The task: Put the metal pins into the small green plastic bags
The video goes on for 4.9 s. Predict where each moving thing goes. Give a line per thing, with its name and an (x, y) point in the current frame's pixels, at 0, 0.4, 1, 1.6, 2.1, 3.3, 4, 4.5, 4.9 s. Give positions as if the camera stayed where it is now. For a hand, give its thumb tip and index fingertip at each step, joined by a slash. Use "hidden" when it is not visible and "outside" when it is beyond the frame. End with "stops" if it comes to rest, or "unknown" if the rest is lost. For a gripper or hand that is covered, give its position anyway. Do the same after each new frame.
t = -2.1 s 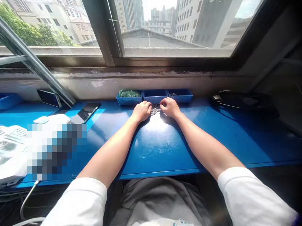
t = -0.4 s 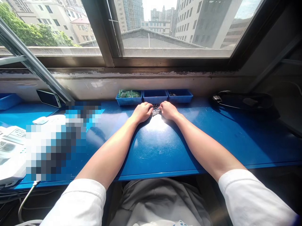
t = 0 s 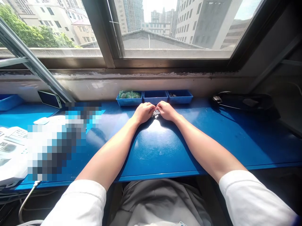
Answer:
metal pin: (156, 109) (156, 107) (155, 106) (164, 94) hidden hidden hidden hidden hidden
left hand: (155, 109)/(155, 110) (155, 108)/(155, 107) (154, 108)/(155, 109) (150, 107)/(151, 105) (150, 108)/(151, 106) (152, 109)/(152, 108) unknown
right hand: (157, 107)/(157, 110) (157, 105)/(157, 108) (156, 107)/(157, 108) (164, 102)/(164, 96) (164, 104)/(162, 98) (166, 103)/(166, 103) (159, 104)/(164, 95) (160, 107)/(162, 104) (161, 109)/(160, 110)

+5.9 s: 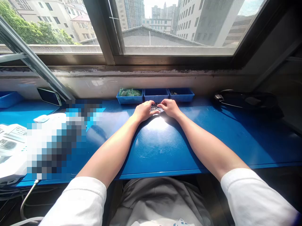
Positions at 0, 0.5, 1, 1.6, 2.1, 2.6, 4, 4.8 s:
metal pin: (157, 105) (156, 105) (156, 104) (162, 93) hidden hidden hidden hidden
left hand: (158, 112)/(154, 104) (156, 106)/(155, 108) (155, 105)/(155, 106) (152, 105)/(150, 101) (154, 107)/(151, 105) (152, 107)/(151, 108) (152, 112)/(152, 113) (156, 107)/(157, 107)
right hand: (158, 105)/(160, 107) (157, 106)/(158, 106) (157, 103)/(158, 104) (164, 100)/(163, 94) (171, 103)/(178, 93) (156, 109)/(156, 106) (160, 105)/(160, 106) (155, 108)/(158, 107)

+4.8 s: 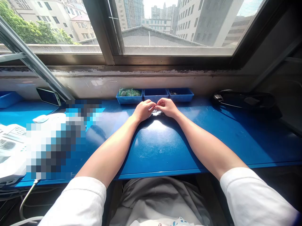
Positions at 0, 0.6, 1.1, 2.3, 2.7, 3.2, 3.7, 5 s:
right hand: (154, 108)/(157, 107) (157, 105)/(157, 107) (158, 106)/(157, 105) (158, 111)/(158, 109) (157, 110)/(158, 111) (158, 108)/(158, 109) (157, 109)/(159, 110) (162, 100)/(161, 101)

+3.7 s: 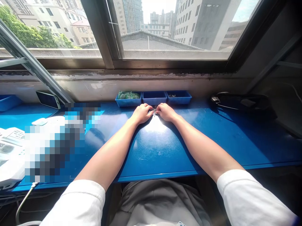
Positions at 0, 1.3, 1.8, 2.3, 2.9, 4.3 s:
metal pin: hidden (156, 104) (175, 92) hidden hidden hidden
right hand: (156, 112)/(157, 113) (160, 103)/(159, 104) (169, 104)/(173, 95) (162, 105)/(161, 104) (156, 111)/(155, 111) (155, 110)/(154, 110)

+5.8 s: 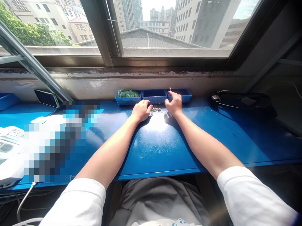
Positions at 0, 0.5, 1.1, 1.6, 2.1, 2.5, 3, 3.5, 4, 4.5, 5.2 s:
metal pin: (170, 89) (180, 90) hidden hidden hidden hidden hidden hidden hidden hidden hidden
metal pin: hidden hidden hidden (152, 110) (152, 106) (155, 105) (152, 105) (153, 102) hidden hidden hidden
left hand: (152, 106)/(150, 103) (155, 112)/(152, 108) (154, 113)/(152, 113) (152, 110)/(153, 111) (152, 106)/(153, 108) (153, 107)/(154, 106) (151, 106)/(153, 106) (150, 105)/(152, 100) (152, 110)/(153, 107) (155, 111)/(154, 108) (152, 111)/(153, 112)
right hand: (167, 100)/(168, 92) (170, 103)/(177, 93) (159, 105)/(156, 102) (153, 112)/(153, 112) (152, 108)/(152, 109) (155, 107)/(155, 108) (153, 110)/(152, 108) (155, 108)/(154, 103) (158, 107)/(161, 95) (158, 105)/(160, 96) (154, 111)/(153, 110)

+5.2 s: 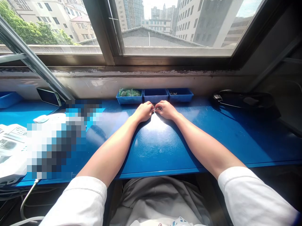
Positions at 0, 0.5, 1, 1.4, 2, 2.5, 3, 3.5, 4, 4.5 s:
metal pin: (154, 109) (155, 105) (154, 104) (154, 104) (166, 91) hidden hidden hidden hidden hidden
left hand: (154, 110)/(154, 111) (154, 106)/(155, 106) (153, 105)/(155, 106) (153, 105)/(154, 106) (152, 108)/(154, 104) (153, 109)/(154, 106) (154, 110)/(155, 109) (154, 110)/(154, 110) (153, 108)/(153, 109) (153, 106)/(154, 107)
right hand: (156, 110)/(155, 109) (156, 106)/(155, 107) (156, 106)/(154, 106) (156, 109)/(154, 107) (162, 105)/(164, 93) (163, 104)/(166, 92) (157, 108)/(158, 106) (157, 109)/(157, 106) (157, 108)/(155, 105) (155, 107)/(153, 107)

